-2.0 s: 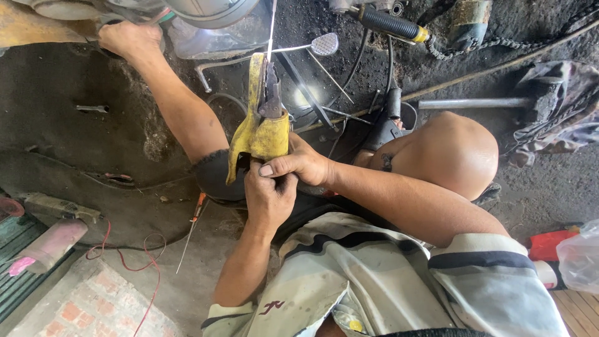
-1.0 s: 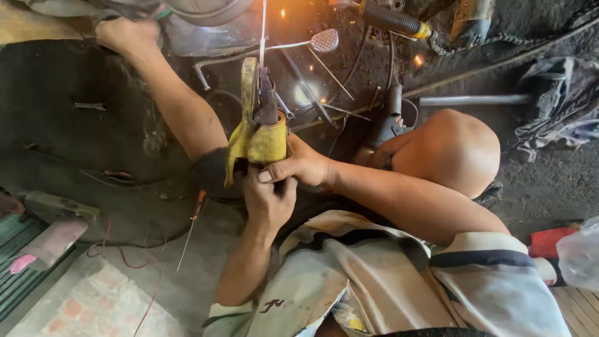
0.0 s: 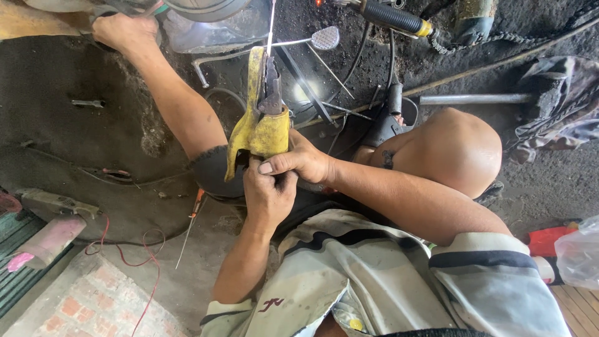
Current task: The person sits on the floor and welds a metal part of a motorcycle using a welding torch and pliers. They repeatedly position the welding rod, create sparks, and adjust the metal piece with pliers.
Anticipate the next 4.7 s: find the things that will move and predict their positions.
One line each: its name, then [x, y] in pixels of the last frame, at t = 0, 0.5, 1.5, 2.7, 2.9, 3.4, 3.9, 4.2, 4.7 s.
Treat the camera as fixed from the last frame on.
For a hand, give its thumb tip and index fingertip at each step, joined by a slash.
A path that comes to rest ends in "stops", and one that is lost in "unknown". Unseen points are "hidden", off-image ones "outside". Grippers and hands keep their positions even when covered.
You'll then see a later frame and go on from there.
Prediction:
yellow welding electrode holder with rod: [265, 123] [264, 123] [199, 249] [238, 256] hidden hidden hidden hidden hidden
silver open-ended wrench: hidden hidden [265, 84] [265, 84] [265, 84] [244, 102] [184, 5] outside outside
left hand: [288, 163]/[276, 163] [286, 161]/[275, 162] [244, 249]/[238, 236] [220, 255]/[227, 259] [198, 195]/[194, 196] [244, 118]/[246, 124] [174, 71]/[150, 42] [176, 51]/[149, 21] [175, 55]/[162, 13]
right hand: [255, 166]/[246, 147] [257, 164]/[247, 145] [249, 270]/[228, 225] [298, 214]/[315, 190] [272, 240]/[285, 225] [262, 258]/[270, 246] [257, 268]/[267, 255] stops

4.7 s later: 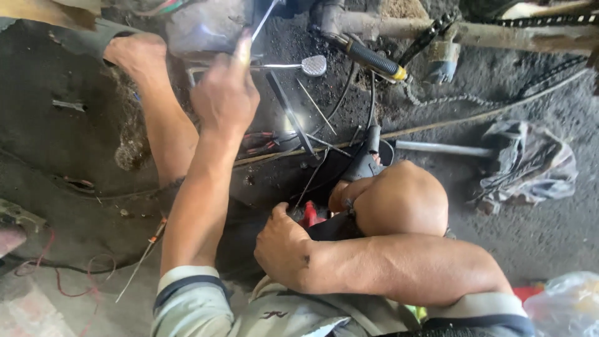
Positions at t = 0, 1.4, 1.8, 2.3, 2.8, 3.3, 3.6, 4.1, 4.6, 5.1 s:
silver open-ended wrench: [262, 23] [267, 23] [256, 23] [258, 19] [240, 120] [247, 148] stops
pliers with red and black handles: [266, 142] [266, 142] [266, 142] [266, 142] [266, 142] [275, 147] [252, 148] [274, 76] [276, 72] [280, 72]
left hand: [240, 64]/[246, 32] [249, 68]/[249, 39] [244, 71]/[240, 39] [244, 69]/[244, 41] [240, 135]/[237, 137] [265, 158]/[260, 146] [259, 169]/[260, 171] [264, 114]/[288, 99] [262, 108]/[279, 89] [257, 109]/[279, 104]
right hand: [267, 257]/[276, 251] [265, 260]/[270, 247] [263, 256]/[267, 241] [264, 256]/[267, 239] [291, 281]/[299, 271] [272, 270]/[283, 263] [273, 276]/[280, 267] [274, 279]/[286, 273] stops

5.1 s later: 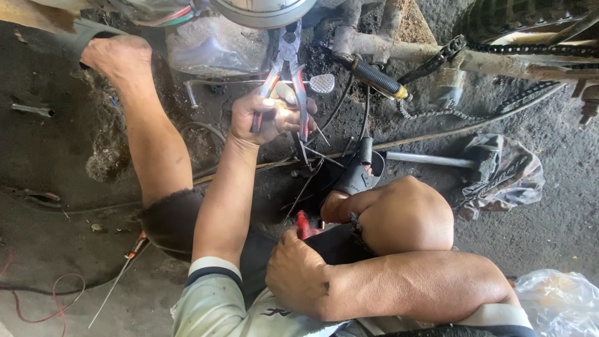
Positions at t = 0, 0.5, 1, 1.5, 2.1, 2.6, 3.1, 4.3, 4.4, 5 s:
yellow welding electrode holder with rod: hidden hidden hidden [232, 279] [232, 279] outside outside [247, 229] [255, 228] [267, 198]
pliers with red and black handles: [285, 70] [279, 159] [255, 144] [266, 151] [266, 151] [266, 151] [266, 151] hidden hidden hidden
left hand: [270, 106]/[293, 102] [273, 180]/[290, 164] [273, 177]/[256, 163] [225, 323]/[233, 322] [234, 325]/[244, 332] outside outside [274, 280]/[254, 266] [282, 275]/[256, 264] [295, 254]/[277, 247]
right hand: [279, 280]/[290, 270] [289, 281]/[296, 275] [277, 299]/[283, 291] outside [256, 332]/[255, 306] [203, 311]/[204, 289] outside [262, 303]/[245, 247] [267, 300]/[240, 246] [271, 269]/[244, 226]

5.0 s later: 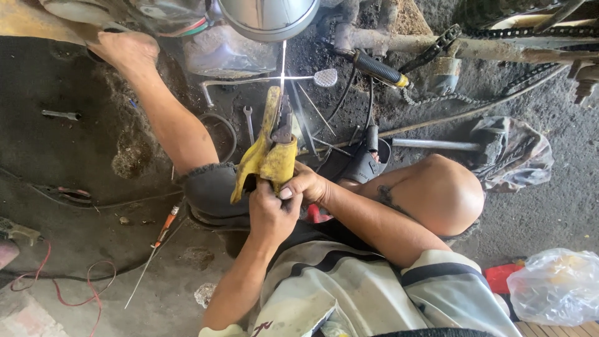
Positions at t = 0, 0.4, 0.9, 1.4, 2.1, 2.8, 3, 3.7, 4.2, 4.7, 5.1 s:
right hand: [275, 200]/[251, 167] [280, 193]/[256, 162] [284, 187]/[261, 160] [285, 186]/[262, 159] [286, 185]/[263, 161] [285, 192]/[263, 168] [284, 191]/[263, 166] stops

